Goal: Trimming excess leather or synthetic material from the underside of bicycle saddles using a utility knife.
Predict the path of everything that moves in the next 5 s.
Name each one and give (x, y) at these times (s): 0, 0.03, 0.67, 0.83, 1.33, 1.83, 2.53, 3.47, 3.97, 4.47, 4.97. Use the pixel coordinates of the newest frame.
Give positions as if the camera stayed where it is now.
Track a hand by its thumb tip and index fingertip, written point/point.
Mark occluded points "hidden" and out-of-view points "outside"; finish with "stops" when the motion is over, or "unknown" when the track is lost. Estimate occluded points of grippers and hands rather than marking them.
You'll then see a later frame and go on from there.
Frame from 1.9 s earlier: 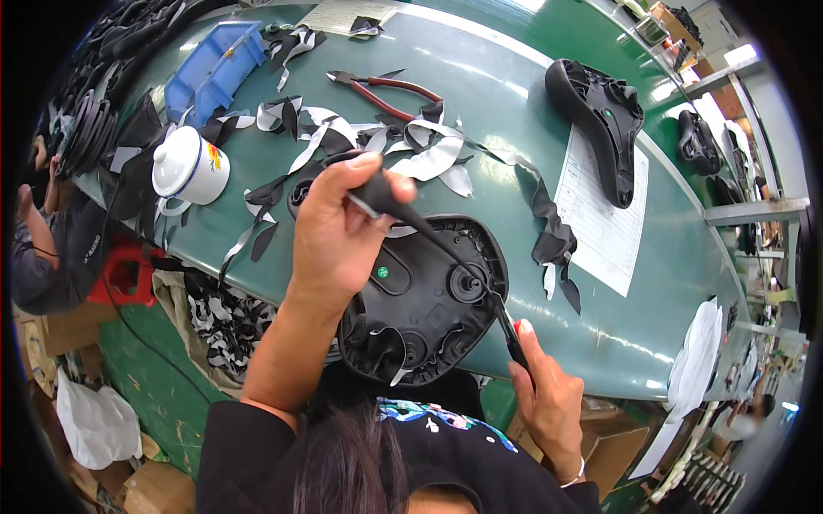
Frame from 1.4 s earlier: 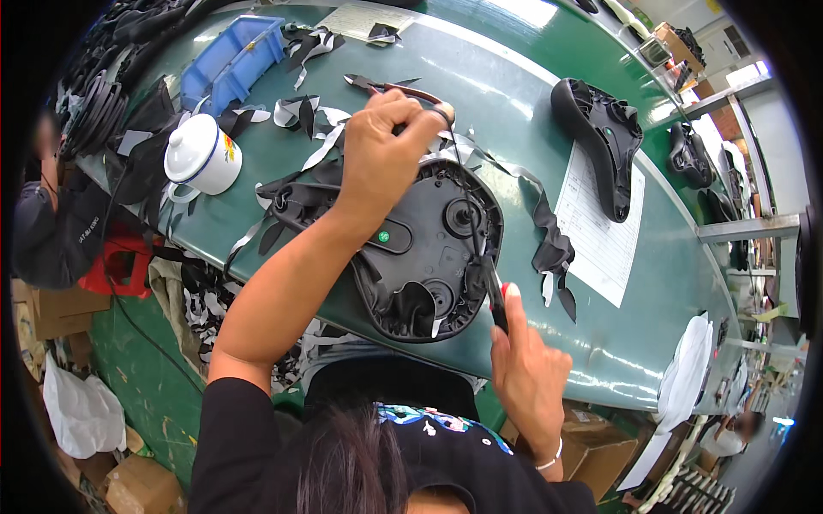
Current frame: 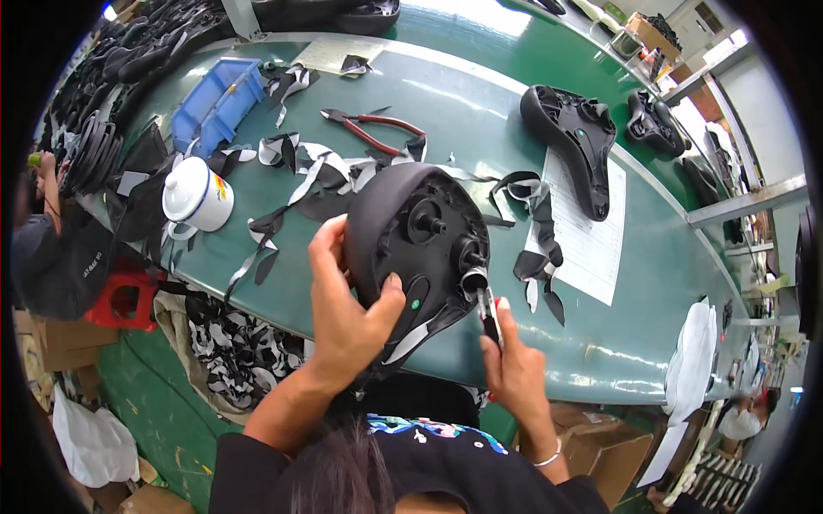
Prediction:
red utility knife: (489, 315) (487, 325) (495, 220) (519, 266) (465, 329) (460, 201) (652, 187) (570, 62) (578, 200) (488, 263) (470, 343)
black bicycle saddle: (414, 257) (413, 261) (389, 310) (392, 301) (392, 289) (397, 265) (429, 59) outside outside hidden hidden
black bicycle saddle: (653, 122) (653, 122) (653, 122) (653, 122) (653, 122) (653, 122) (653, 122) (577, 7) (441, 148) (374, 252) (367, 275)
black and grey leather strip: hidden hidden hidden (413, 243) (337, 164) hidden hidden hidden hidden hidden hidden
left hand: (394, 272)/(351, 213) (395, 283)/(346, 224) (437, 283)/(436, 239) (435, 254)/(425, 243) (287, 149)/(307, 136) (511, 431)/(500, 418) (386, 83)/(402, 101) (473, 139)/(462, 115) (375, 129)/(391, 112) (376, 185)/(378, 191) (340, 221)/(345, 213)
right hand: (490, 340)/(503, 297) (487, 352)/(501, 309) (485, 237)/(498, 203) (520, 290)/(531, 240) (475, 353)/(481, 299) (440, 239)/(472, 197) (628, 184)/(642, 176) (563, 51)/(560, 51) (542, 211)/(547, 185) (504, 286)/(494, 245) (470, 375)/(480, 335)

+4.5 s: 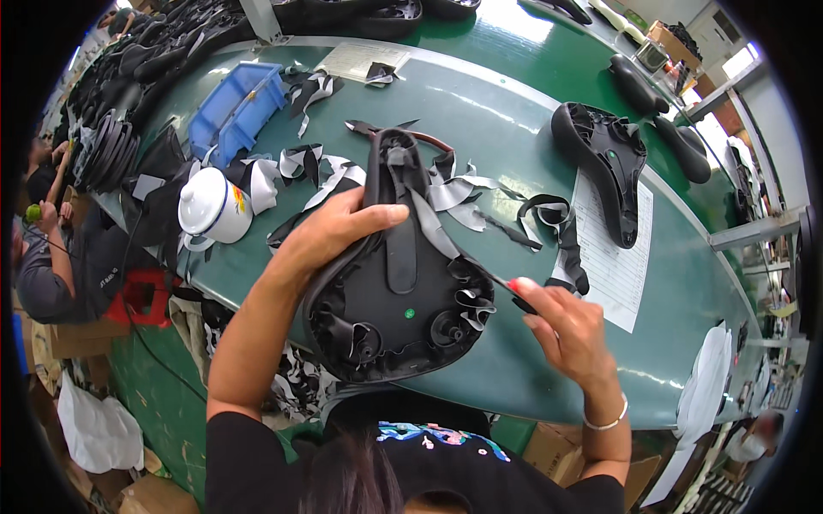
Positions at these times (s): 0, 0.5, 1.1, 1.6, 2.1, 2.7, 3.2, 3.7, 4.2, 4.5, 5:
red utility knife: (514, 293) (490, 369) (546, 249) (500, 305) (498, 350) (508, 280) (525, 355) (525, 376) (527, 350) (636, 230) (541, 42)
black bicycle saddle: (399, 283) (392, 304) (401, 323) (407, 328) (429, 358) (429, 358) (429, 358) (429, 358) (418, 366) (405, 17) (481, 29)
black and grey leather strip: hidden hidden (487, 276) (450, 261) (344, 242) (398, 192) (262, 251) (417, 218) hidden hidden hidden
left hand: (402, 209)/(403, 212) (364, 246)/(368, 235) (386, 288)/(359, 233) (464, 270)/(442, 277) (294, 184)/(337, 207) (392, 187)/(412, 174) (200, 167)/(234, 242) (379, 116)/(410, 149) (413, 309)/(411, 291) (468, 194)/(461, 185) (485, 224)/(455, 226)
right hand: (529, 316)/(522, 278) (488, 400)/(500, 362) (511, 281)/(534, 237) (513, 338)/(508, 294) (501, 382)/(514, 338) (535, 312)/(517, 261) (542, 392)/(535, 345) (527, 412)/(539, 370) (522, 359)/(532, 338) (616, 238)/(632, 219) (532, 28)/(538, 30)

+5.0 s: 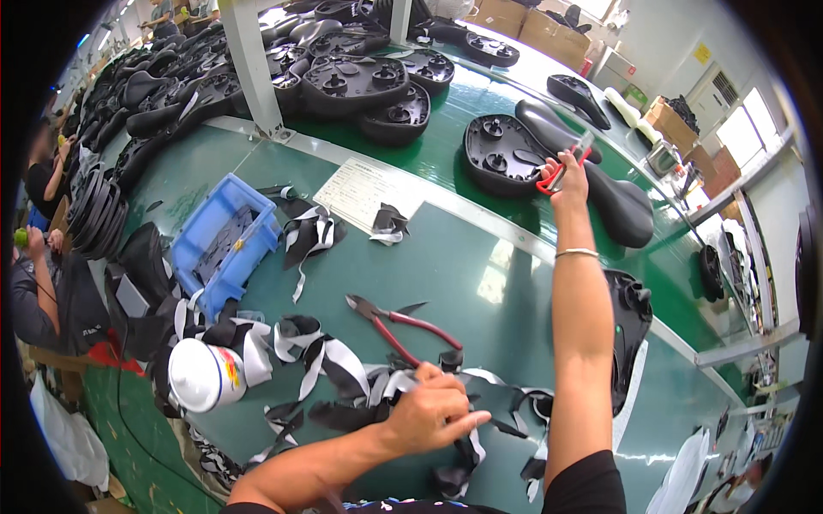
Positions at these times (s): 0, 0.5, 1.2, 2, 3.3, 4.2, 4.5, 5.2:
red utility knife: (566, 167) (552, 147) (606, 169) (648, 234) (518, 459) (579, 422) outside (485, 488)
black bicycle saddle: (507, 154) (481, 166) stops
black bicycle saddle: (550, 126) (550, 126) (563, 147) (463, 368) (413, 455) (376, 483) (368, 489) outside
black bicycle saddle: (622, 208) (622, 208) (622, 208) (625, 216) (589, 321) stops
black and grey leather strip: hidden hidden hidden hidden hidden (498, 463) (397, 495) (457, 464)
left hand: (483, 421)/(454, 422) (485, 422)/(459, 425) (483, 425)/(462, 425) (417, 351)/(439, 331) (436, 409)/(432, 383) (313, 458)/(281, 428) (433, 488)/(439, 465) (461, 487)/(440, 483)
right hand: (559, 151)/(564, 151) (533, 125)/(532, 129) (606, 146)/(601, 152) (645, 207)/(640, 212) (518, 470)/(507, 456) (552, 443)/(566, 408) outside (488, 501)/(498, 477)

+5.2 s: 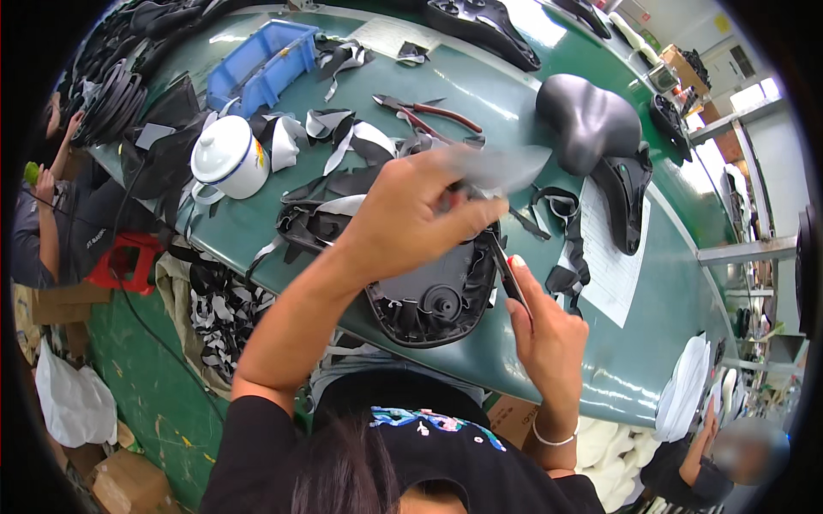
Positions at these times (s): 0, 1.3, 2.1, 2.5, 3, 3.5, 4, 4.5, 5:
red utility knife: (511, 280) (529, 276) (527, 330) (532, 333) (576, 340) (559, 199) (511, 219) (557, 310) (487, 348)
black bicycle saddle: (418, 276) (418, 276) (418, 276) (418, 276) (429, 337) (427, 260) (427, 272) (425, 274) (425, 282)
black and grey leather strip: (489, 173) (356, 260) (483, 215) (425, 246) hidden hidden hidden hidden hidden
left hand: (496, 204)/(472, 213) (282, 251)/(330, 334) (493, 209)/(495, 236) (418, 254)/(425, 225) (424, 265)/(438, 256) (398, 204)/(399, 154) (468, 202)/(449, 199) (426, 152)/(401, 141) (454, 320)/(455, 311)
right hand: (514, 305)/(524, 258) (545, 294)/(516, 268) (540, 367)/(536, 323) (546, 358)/(539, 311) (554, 367)/(587, 315) (531, 224)/(547, 189) (536, 254)/(527, 209) (551, 326)/(570, 289) (504, 371)/(492, 350)

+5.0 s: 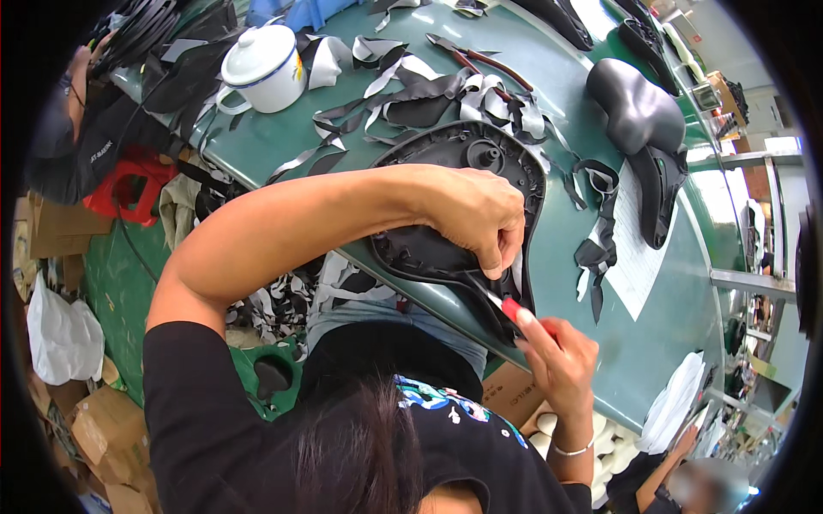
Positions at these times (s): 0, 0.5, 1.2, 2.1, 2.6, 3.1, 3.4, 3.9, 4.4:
red utility knife: (512, 310) (580, 335) (670, 34) (670, 114) (561, 227) (526, 312) (543, 199) (598, 245) (538, 276)
black bicycle saddle: (460, 225) (467, 222) outside hidden hidden hidden hidden hidden hidden
black bicycle saddle: (647, 51) (647, 51) (636, 10) (585, 37) (478, 165) (455, 195) (441, 218) (462, 226) (473, 270)
black and grey leather strip: hidden hidden hidden hidden hidden hidden hidden (522, 187) (477, 119)
left hand: (485, 272)/(486, 263) (494, 113)/(458, 107) (544, 141)/(541, 139) (476, 29)/(525, 58) (519, 101)/(503, 103) (446, 119)/(433, 112) (412, 142)/(394, 128) (532, 200)/(507, 193) (481, 63)/(493, 96)
right hand: (523, 339)/(520, 311) (562, 347)/(572, 314) (652, 18)/(656, 27) (644, 108)/(644, 109) (574, 258)/(577, 213) (521, 328)/(543, 287) (535, 222)/(570, 175) (570, 261)/(604, 214) (536, 309)/(551, 265)

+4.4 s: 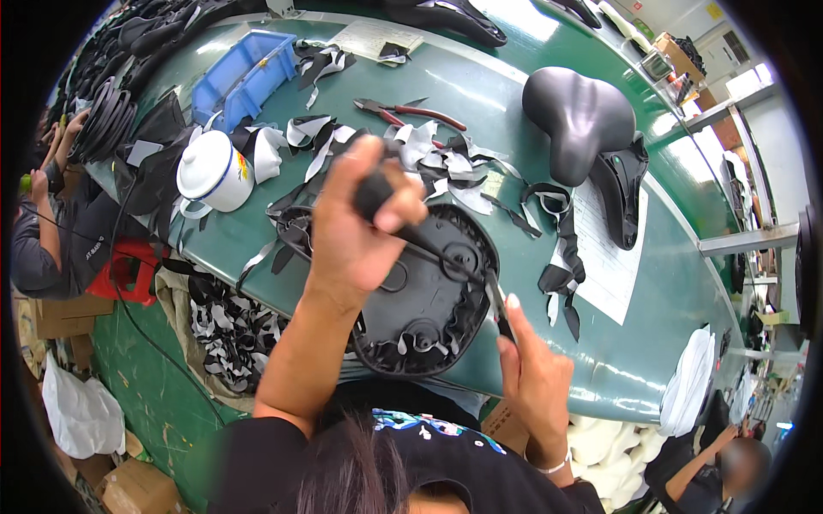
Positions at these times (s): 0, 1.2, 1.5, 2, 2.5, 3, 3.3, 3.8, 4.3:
red utility knife: (502, 315) (523, 321) (523, 343) (518, 374) (552, 267) (503, 335) (565, 354) (619, 248) (577, 247)
black bicycle saddle: (414, 293) (414, 293) (414, 293) (414, 293) (416, 272) (415, 269) (444, 290) (370, 23) (377, 7)
black and grey leather strip: (383, 206) (448, 260) (460, 247) (299, 143) hidden hidden hidden hidden hidden
bunch of black and white leather scraps: (384, 156) (384, 156) (384, 156) (384, 156) (384, 156) (384, 156) (384, 156) (384, 156) (368, 281)
left hand: (373, 151)/(397, 175) (438, 262)/(427, 243) (473, 146)/(482, 174) (308, 141)/(293, 133) (496, 301)/(465, 303) (474, 293)/(456, 306) (412, 232)/(397, 247) (315, 97)/(325, 108) (359, 309)/(382, 301)
right hand: (507, 345)/(510, 302) (541, 351)/(530, 308) (530, 374)/(528, 332) (496, 397)/(535, 354) (542, 281)/(573, 244) (510, 359)/(510, 316) (533, 364)/(548, 335) (604, 235)/(612, 221) (563, 237)/(567, 227)

